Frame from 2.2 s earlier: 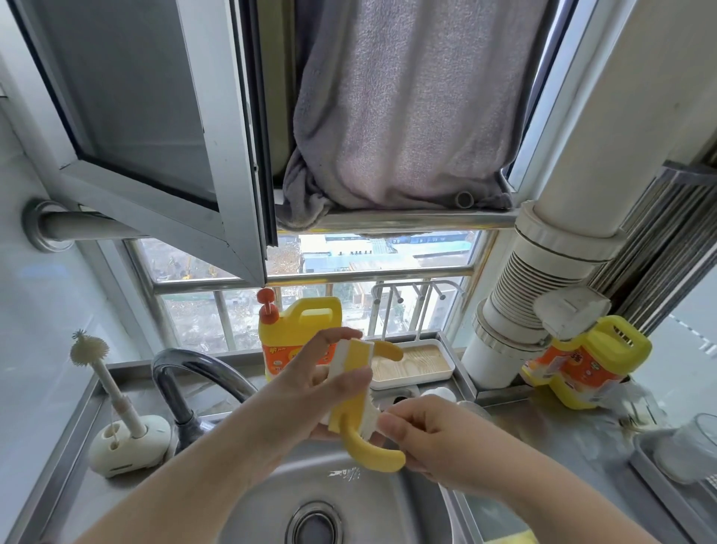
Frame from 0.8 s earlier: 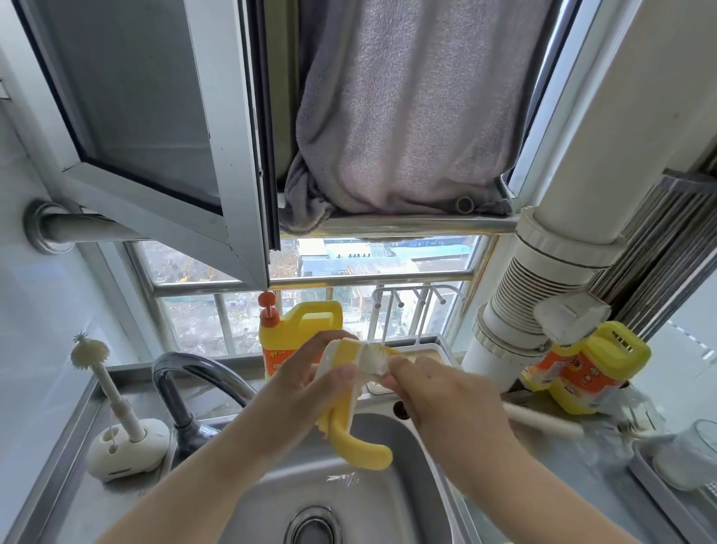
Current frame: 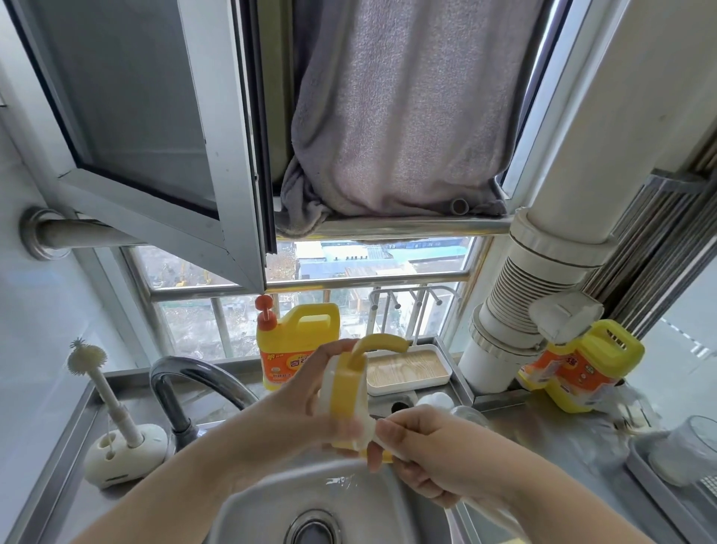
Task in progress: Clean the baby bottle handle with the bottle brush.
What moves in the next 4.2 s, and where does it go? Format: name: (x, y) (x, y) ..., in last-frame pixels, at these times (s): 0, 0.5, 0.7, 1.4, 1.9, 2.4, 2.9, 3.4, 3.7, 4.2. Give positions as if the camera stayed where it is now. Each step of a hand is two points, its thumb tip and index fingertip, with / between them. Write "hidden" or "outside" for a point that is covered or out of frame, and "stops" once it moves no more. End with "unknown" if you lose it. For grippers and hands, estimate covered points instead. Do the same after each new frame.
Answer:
yellow baby bottle handle ring: (346, 395) (340, 401) (340, 393) (334, 406) (344, 386) (349, 392) (339, 381) (344, 375) stops
white long-handled bottle brush: (367, 433) (370, 391) (355, 441) (373, 372) (367, 422) (369, 423) (354, 410) (376, 369) (357, 421) (356, 430)
left hand: (376, 440)/(373, 351) (366, 401)/(373, 358) (362, 416)/(367, 360) (355, 404)/(366, 359) (361, 444)/(360, 353) (348, 428)/(370, 347) (361, 375)/(368, 344) (369, 369)/(371, 342) (374, 385)/(371, 349) (365, 390)/(367, 346)
right hand: (366, 413)/(366, 461) (374, 393)/(395, 408) (359, 408)/(375, 454) (391, 385)/(398, 396) (368, 403)/(361, 455) (367, 413)/(377, 466) (368, 399)/(383, 427) (379, 379)/(397, 398) (366, 397)/(370, 437) (362, 405)/(360, 456)

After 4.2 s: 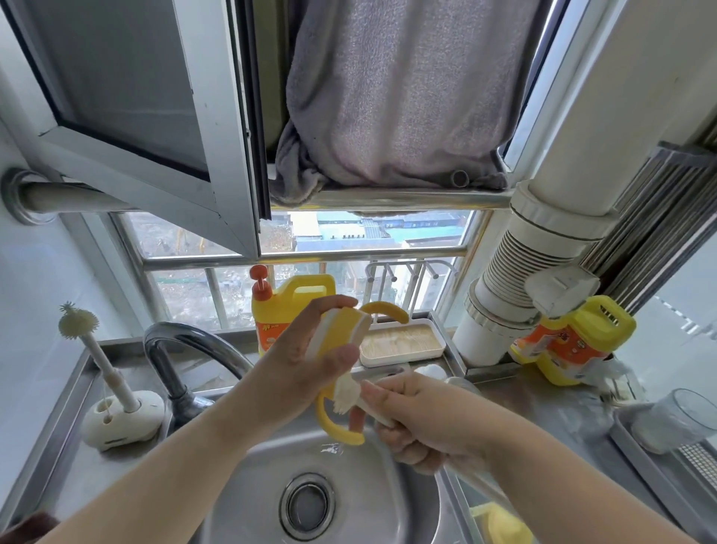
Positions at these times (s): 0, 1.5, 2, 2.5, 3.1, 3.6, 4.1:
yellow baby bottle handle ring: (339, 339) (357, 346) (347, 348) (331, 349) (354, 371) (376, 374) (370, 354)
white long-handled bottle brush: (350, 394) (387, 341) (380, 339) (398, 368) (385, 335) (419, 324) (426, 335)
left hand: (359, 352)/(363, 311) (388, 356)/(389, 313) (378, 354)/(374, 312) (364, 347)/(345, 331) (385, 406)/(347, 323) (357, 369)/(361, 358) (357, 361)/(360, 335)
right hand: (357, 370)/(354, 418) (399, 350)/(408, 362) (390, 343)/(407, 361) (414, 376)/(417, 414) (372, 387)/(390, 399) (416, 356)/(414, 358) (442, 342)/(454, 378)

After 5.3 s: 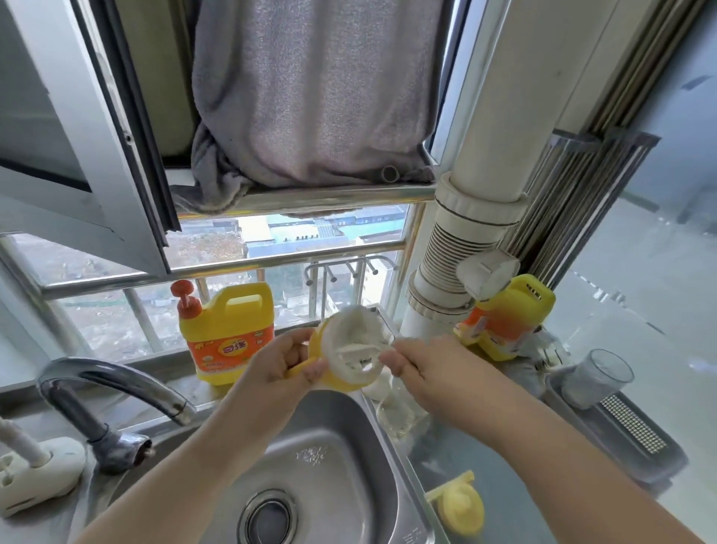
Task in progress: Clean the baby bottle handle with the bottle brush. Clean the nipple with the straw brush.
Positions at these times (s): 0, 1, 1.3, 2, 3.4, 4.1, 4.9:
yellow baby bottle handle ring: (347, 352) (376, 455) (425, 445) (451, 436) (440, 432) stops
white long-handled bottle brush: (362, 342) (445, 437) (479, 416) (481, 446) (488, 468) (422, 426) (320, 394)
yellowish bottle nipple: (460, 509) (460, 509) (460, 509) (460, 509) (477, 522) (409, 471) (295, 428)
left hand: (328, 364)/(335, 339) (375, 456)/(367, 439) (420, 451)/(414, 449) (442, 453)/(425, 431) (461, 505)/(466, 498) (398, 447)/(395, 458) (291, 416)/(303, 407)
right hand: (382, 349)/(406, 381) (446, 465)/(455, 492) (481, 446)/(480, 457) (490, 482)/(498, 484) (486, 496)/(484, 496) (405, 474)/(405, 482) (338, 406)/(339, 425)

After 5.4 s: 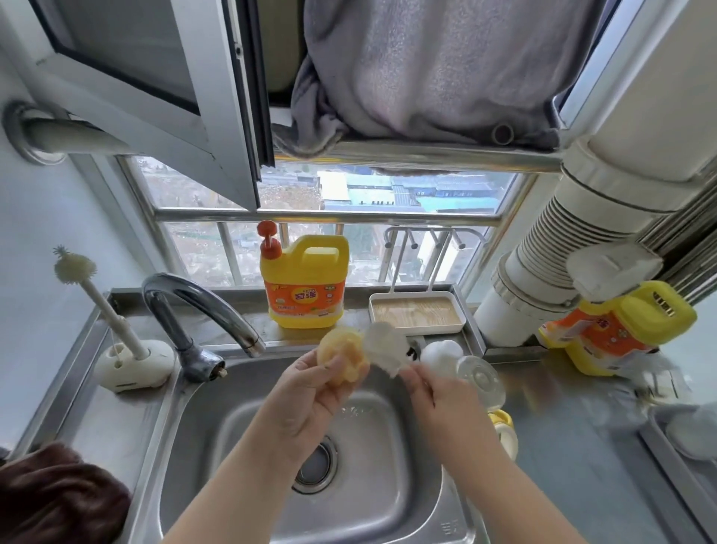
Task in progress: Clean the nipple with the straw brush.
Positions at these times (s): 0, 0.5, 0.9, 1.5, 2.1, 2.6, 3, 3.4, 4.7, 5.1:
white long-handled bottle brush: (389, 350) (380, 355) (382, 331) (375, 336) (404, 342) (541, 435) (562, 473) (535, 458) hidden hidden
yellowish bottle nipple: (342, 353) (335, 350) (351, 358) (342, 343) (374, 361) (462, 456) (505, 504) (505, 502) hidden hidden
thin white straw brush: hidden hidden hidden hidden hidden hidden hidden hidden (118, 338) (89, 332)
left hand: (354, 354)/(360, 346) (352, 365)/(347, 337) (372, 378)/(359, 348) (353, 338)/(353, 319) (362, 342)/(377, 344) (457, 443)/(460, 442) (502, 495)/(500, 492) (491, 493)/(494, 484) (47, 387)/(44, 370) (35, 383)/(29, 369)
right hand: (397, 366)/(390, 377) (396, 363)/(395, 379) (399, 348)/(394, 364) (398, 351)/(388, 351) (415, 362)/(409, 387) (526, 457)/(509, 470) (549, 491)/(537, 505) (527, 493)/(536, 498) (92, 360)/(104, 345) (89, 340)/(78, 345)

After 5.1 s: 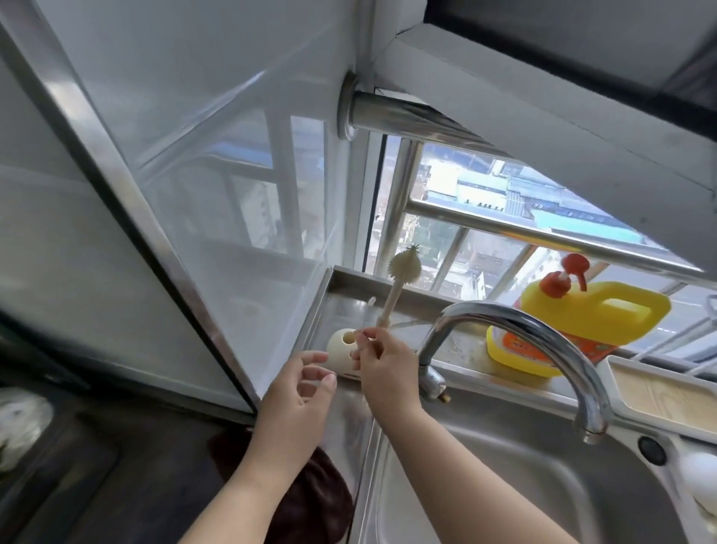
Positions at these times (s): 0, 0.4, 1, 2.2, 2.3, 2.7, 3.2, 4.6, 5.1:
thin white straw brush: (363, 326) (526, 442) (607, 338) (596, 336) (600, 335) (697, 414) outside outside outside
left hand: (333, 374)/(335, 359) (492, 367)/(500, 357) (612, 286)/(595, 260) (543, 269)/(583, 259) (546, 270)/(585, 258) (673, 315)/(687, 283) outside outside outside
right hand: (361, 334)/(353, 336) (523, 446)/(514, 456) (610, 342)/(602, 343) (607, 338)/(587, 331) (610, 339)/(590, 330) (708, 426)/(700, 428) outside outside outside

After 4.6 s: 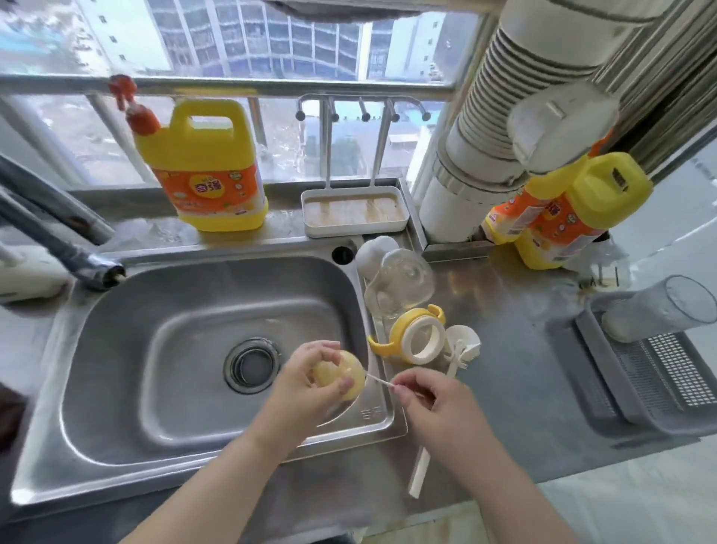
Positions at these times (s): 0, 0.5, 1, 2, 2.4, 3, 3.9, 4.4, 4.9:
yellowish bottle nipple: (339, 376) (204, 335) (139, 301) (169, 299) (168, 297) (158, 293) (165, 292) (159, 293) (163, 284)
thin white straw brush: (390, 385) (258, 334) (202, 297) (210, 292) (222, 282) (234, 284) (237, 279) (213, 284) (203, 295)
left hand: (353, 378)/(345, 368) (241, 354)/(246, 344) (203, 317)/(193, 310) (209, 301)/(217, 303) (206, 299)/(214, 302) (197, 292)/(206, 277) (205, 297)/(210, 272) (201, 293)/(208, 296) (205, 298)/(213, 283)
right hand: (392, 388)/(384, 394) (258, 320)/(257, 329) (214, 288)/(214, 299) (230, 277)/(223, 285) (235, 272)/(229, 281) (248, 269)/(241, 277) (247, 267)/(243, 279) (229, 271)/(223, 280) (225, 284)/(215, 309)

